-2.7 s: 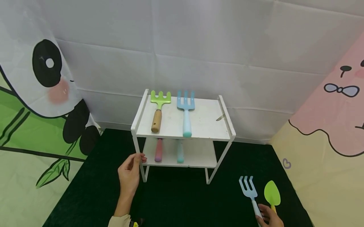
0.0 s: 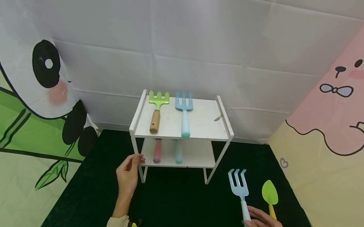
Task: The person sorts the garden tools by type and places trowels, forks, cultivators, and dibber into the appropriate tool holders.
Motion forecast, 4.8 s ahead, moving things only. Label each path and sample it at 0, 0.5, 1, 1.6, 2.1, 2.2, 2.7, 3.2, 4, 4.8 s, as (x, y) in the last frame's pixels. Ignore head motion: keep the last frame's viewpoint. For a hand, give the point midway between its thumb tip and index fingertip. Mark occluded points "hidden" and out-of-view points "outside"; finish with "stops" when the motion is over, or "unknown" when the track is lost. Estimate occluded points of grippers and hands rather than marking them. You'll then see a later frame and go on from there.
light blue hand cultivator: (243, 201) (243, 199) (238, 194) (229, 182) (226, 169) (225, 167) (222, 156) (217, 144) (214, 131) (209, 118)
right hand: (239, 211) (240, 210) (235, 204) (228, 195) (226, 184) (226, 182) (223, 170) (218, 157) (215, 141) (208, 125)

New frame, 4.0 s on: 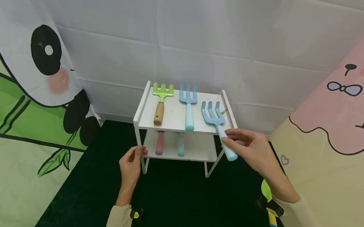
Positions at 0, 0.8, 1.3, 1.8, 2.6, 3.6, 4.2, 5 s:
light blue hand cultivator: (218, 126) (214, 113) (213, 109) stops
right hand: (219, 136) (212, 120) (209, 113) (207, 112) (214, 115) (217, 140) (220, 156) (229, 173)

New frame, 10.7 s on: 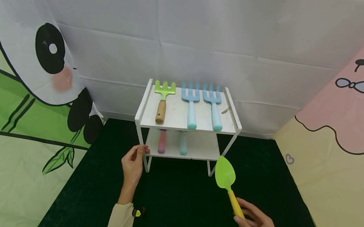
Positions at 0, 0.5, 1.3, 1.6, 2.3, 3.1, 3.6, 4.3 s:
green trowel with yellow handle: (230, 191) (220, 182) (213, 165) (211, 159) (208, 148) (205, 139) (203, 136) (203, 136)
right hand: (230, 204) (220, 197) (210, 178) (208, 171) (203, 159) (199, 149) (197, 145) (197, 142)

